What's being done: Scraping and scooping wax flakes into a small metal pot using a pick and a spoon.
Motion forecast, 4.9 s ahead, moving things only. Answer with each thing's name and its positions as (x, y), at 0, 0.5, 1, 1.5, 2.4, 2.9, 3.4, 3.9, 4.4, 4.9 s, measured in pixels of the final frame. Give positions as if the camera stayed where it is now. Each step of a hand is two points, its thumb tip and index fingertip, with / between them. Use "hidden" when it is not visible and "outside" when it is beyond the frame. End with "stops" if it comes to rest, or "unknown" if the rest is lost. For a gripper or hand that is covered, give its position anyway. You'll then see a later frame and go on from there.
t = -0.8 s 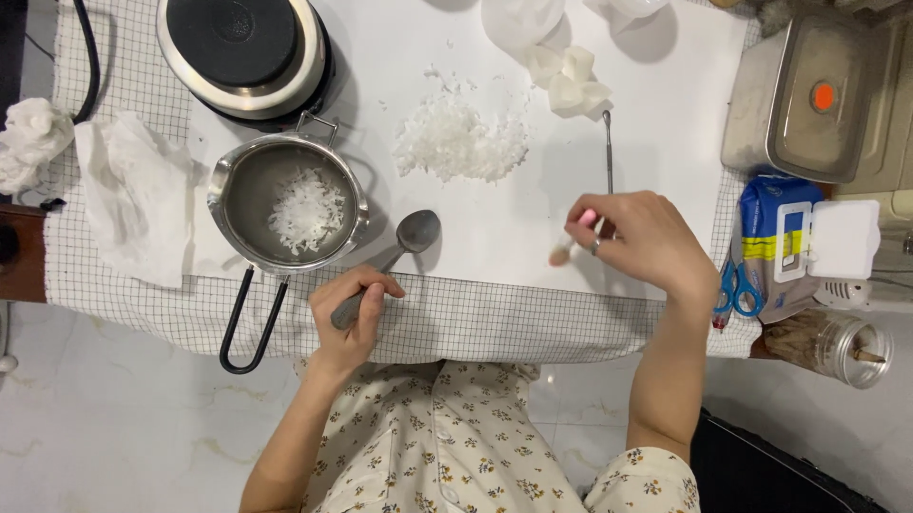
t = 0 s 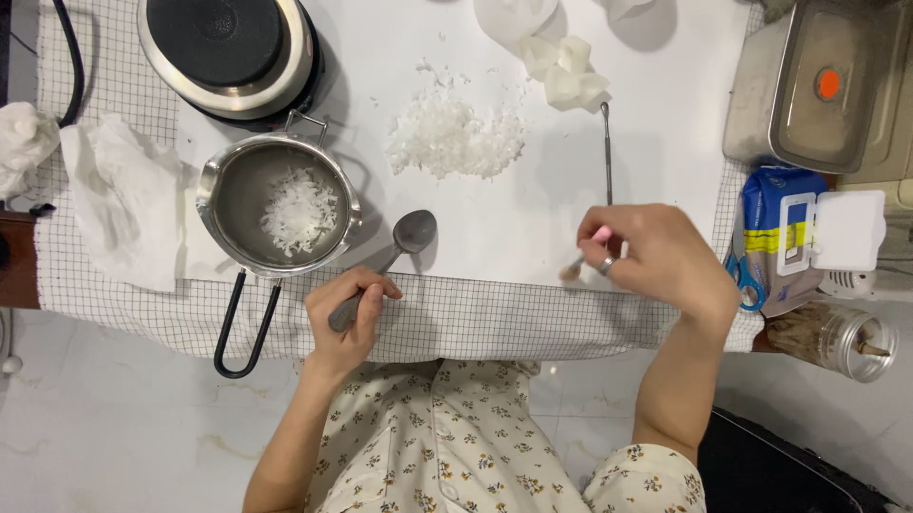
metal spoon: (384, 264) (382, 248) (418, 210) (422, 213) (418, 217) (414, 220) (301, 274) (245, 295) (259, 281) (255, 279)
small pink-handled brush: (588, 252) (618, 139) (560, 130) (539, 118) (492, 164) (504, 172) (390, 203) (283, 255) (322, 232) (321, 265)
spoonful of white wax flakes: (468, 147) (468, 147) (468, 147) (450, 170) (452, 175) (461, 171) (364, 188) (316, 208) stops
left hand: (377, 279)/(393, 297) (378, 260)/(395, 274) (417, 222)/(432, 236) (424, 225)/(439, 235) (419, 226)/(440, 239) (398, 241)/(429, 249) (277, 309)/(321, 306) (255, 327)/(285, 319) (271, 325)/(293, 317) (262, 321)/(289, 321)
right hand: (577, 243)/(581, 248) (613, 124)/(621, 134) (564, 116)/(565, 127) (543, 106)/(542, 115) (492, 150)/(498, 169) (503, 159)/(507, 176) (381, 200)/(391, 205) (295, 276)/(284, 260) (329, 244)/(319, 234) (333, 286)/(320, 268)

